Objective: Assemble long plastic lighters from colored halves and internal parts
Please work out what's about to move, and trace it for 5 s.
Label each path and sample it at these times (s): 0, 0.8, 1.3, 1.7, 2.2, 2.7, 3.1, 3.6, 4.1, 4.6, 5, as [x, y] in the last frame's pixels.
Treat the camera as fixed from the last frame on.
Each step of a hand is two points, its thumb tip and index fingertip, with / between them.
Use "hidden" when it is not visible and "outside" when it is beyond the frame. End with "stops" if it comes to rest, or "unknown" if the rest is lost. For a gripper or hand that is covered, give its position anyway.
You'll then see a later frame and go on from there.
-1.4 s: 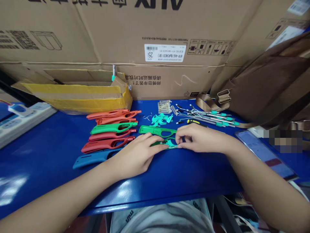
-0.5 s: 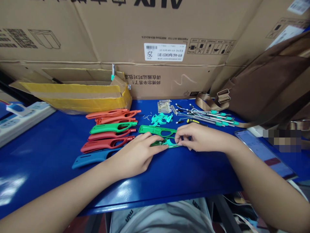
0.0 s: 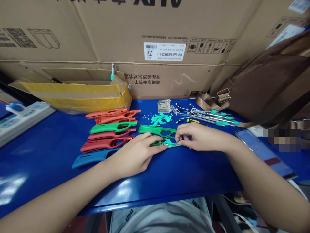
green lighter body with internal parts: [162, 143] [162, 143] [164, 145] [161, 145] [161, 145] [161, 146] [161, 146] [161, 143] [161, 142] [160, 136] [159, 138]
green lighter cover half: [157, 130] [157, 130] [157, 129] [160, 126] [161, 133] [161, 142] [161, 143] [161, 141] [161, 139] [160, 133] [159, 136]
left hand: [152, 151]/[169, 147] [152, 151]/[168, 147] [154, 145]/[164, 141] [150, 134]/[158, 126] [156, 140]/[160, 131] [158, 149]/[160, 143] [156, 149]/[159, 144] [154, 148]/[158, 140] [156, 144]/[159, 142] [157, 138]/[157, 140] [160, 141]/[163, 138]
right hand: [183, 142]/[179, 145] [184, 141]/[183, 144] [176, 133]/[169, 133] [176, 127]/[175, 127] [173, 133]/[167, 123] [172, 146]/[167, 140] [170, 147]/[165, 140] [170, 146]/[165, 142] [167, 144]/[167, 143] [174, 136]/[168, 133] [170, 140]/[162, 136]

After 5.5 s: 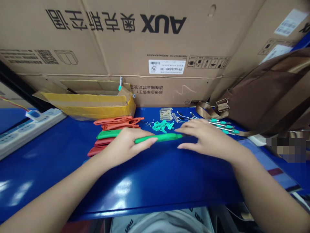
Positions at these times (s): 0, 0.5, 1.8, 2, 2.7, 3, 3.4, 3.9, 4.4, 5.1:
green lighter body with internal parts: [159, 138] [151, 130] [155, 138] [155, 138] [163, 147] [168, 136] [173, 107] [166, 101] [158, 107] [158, 108]
green lighter cover half: [159, 137] [151, 129] [155, 137] [155, 137] [163, 145] [168, 135] [173, 106] [166, 100] [158, 107] [158, 107]
left hand: [156, 141]/[157, 142] [149, 126]/[143, 143] [157, 132]/[151, 152] [156, 131]/[150, 151] [163, 142]/[156, 154] [164, 135]/[164, 137] [165, 127]/[163, 112] [175, 113]/[173, 108] unknown
right hand: [179, 147]/[176, 133] [191, 129]/[191, 130] [178, 137]/[175, 134] [178, 136]/[175, 134] [172, 146]/[168, 145] [176, 140]/[177, 138] [181, 109]/[183, 110] [169, 104]/[169, 100] [161, 109]/[161, 105] [162, 120]/[157, 120]

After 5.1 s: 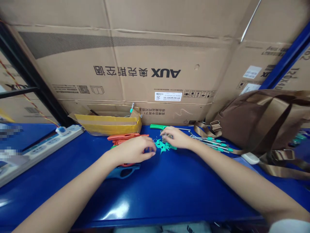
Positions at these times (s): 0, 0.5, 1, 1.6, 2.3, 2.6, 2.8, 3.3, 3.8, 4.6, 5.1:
blue lighter shell half: [120, 173] [145, 175] [170, 170] [170, 168] [171, 175] [169, 172] [169, 170] [168, 166] [165, 165] stops
blue lighter cover half: [120, 171] [145, 173] [169, 166] [169, 165] [169, 158] [169, 158] [169, 158] [166, 154] stops
metal nozzle tube with igniter wires: hidden hidden hidden hidden hidden [194, 140] [196, 141] [195, 142] [192, 139] [176, 148] [172, 154]
left hand: [154, 154]/[155, 156] [135, 184]/[136, 187] [164, 180]/[166, 160] [156, 169]/[162, 148] [169, 185]/[171, 172] [165, 178]/[169, 172] [166, 176]/[169, 169] [164, 172]/[166, 166] [161, 169]/[162, 165] [163, 161]/[164, 159] [164, 160]/[166, 155]
right hand: [165, 137]/[160, 137] [168, 166]/[164, 166] [177, 177]/[173, 163] [175, 162]/[175, 166] [188, 148]/[188, 144] [194, 141]/[194, 143] [198, 145]/[198, 145] [200, 147]/[198, 145] [194, 141]/[191, 140] [177, 151]/[176, 148] [177, 157]/[171, 152]

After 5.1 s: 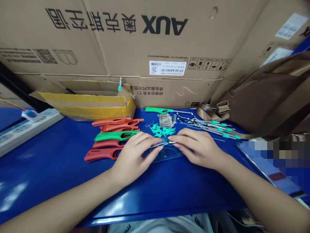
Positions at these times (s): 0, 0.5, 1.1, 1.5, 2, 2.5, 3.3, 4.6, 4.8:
metal nozzle tube with igniter wires: [170, 142] [170, 144] [169, 146] [169, 148] [170, 145] [173, 141] [181, 153] stops
left hand: [160, 149]/[163, 143] [159, 145]/[161, 148] [158, 148]/[158, 153] [160, 150]/[165, 149] [163, 150]/[163, 142] [164, 157]/[163, 136] [160, 155]/[165, 152] stops
right hand: [177, 145]/[170, 140] [178, 145]/[169, 141] [176, 147]/[167, 143] [175, 149]/[167, 145] [175, 148]/[169, 144] [177, 143]/[172, 141] [184, 154]/[183, 153] [183, 154]/[185, 157] [182, 156]/[185, 155]

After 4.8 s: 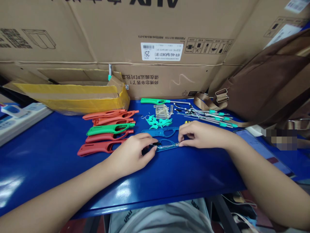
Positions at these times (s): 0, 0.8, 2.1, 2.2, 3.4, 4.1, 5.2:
left hand: [156, 147]/[161, 143] [155, 145]/[159, 145] [157, 147]/[158, 144] [159, 148]/[158, 144] [159, 153]/[159, 143] [156, 148]/[159, 143] [154, 145]/[159, 142]
right hand: [179, 146]/[181, 145] [175, 145]/[177, 144] [177, 146]/[173, 147] [174, 148]/[173, 145] [174, 143]/[178, 142] [170, 134]/[171, 138] [176, 123]/[175, 125]

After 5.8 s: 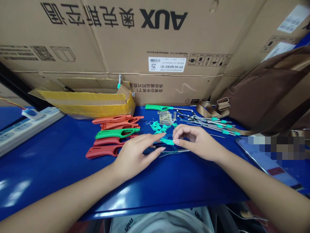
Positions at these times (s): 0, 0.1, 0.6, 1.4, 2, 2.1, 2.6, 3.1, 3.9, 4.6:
metal nozzle tube with igniter wires: [182, 151] [182, 151] [182, 151] [176, 152] [177, 152] [177, 152] [177, 152] [173, 154] [176, 154] [177, 154]
teal plastic trigger: [168, 142] [167, 145] [165, 143] [167, 145] [170, 143] [169, 143] [170, 147] [166, 148] stops
left hand: [162, 149]/[165, 135] [162, 151]/[166, 141] [162, 148]/[165, 144] [155, 149]/[160, 145] [156, 148]/[159, 148] [157, 148]/[160, 148] [156, 147]/[160, 148] [158, 148]/[161, 148] [159, 148]/[162, 149] [160, 148]/[164, 149]
right hand: [172, 142]/[175, 144] [171, 144]/[175, 146] [169, 147]/[170, 146] [173, 148]/[175, 150] [175, 148]/[178, 149] [175, 148]/[178, 150] [177, 150]/[179, 153] [172, 153]/[174, 154] [175, 147]/[175, 153] [174, 150]/[174, 154]

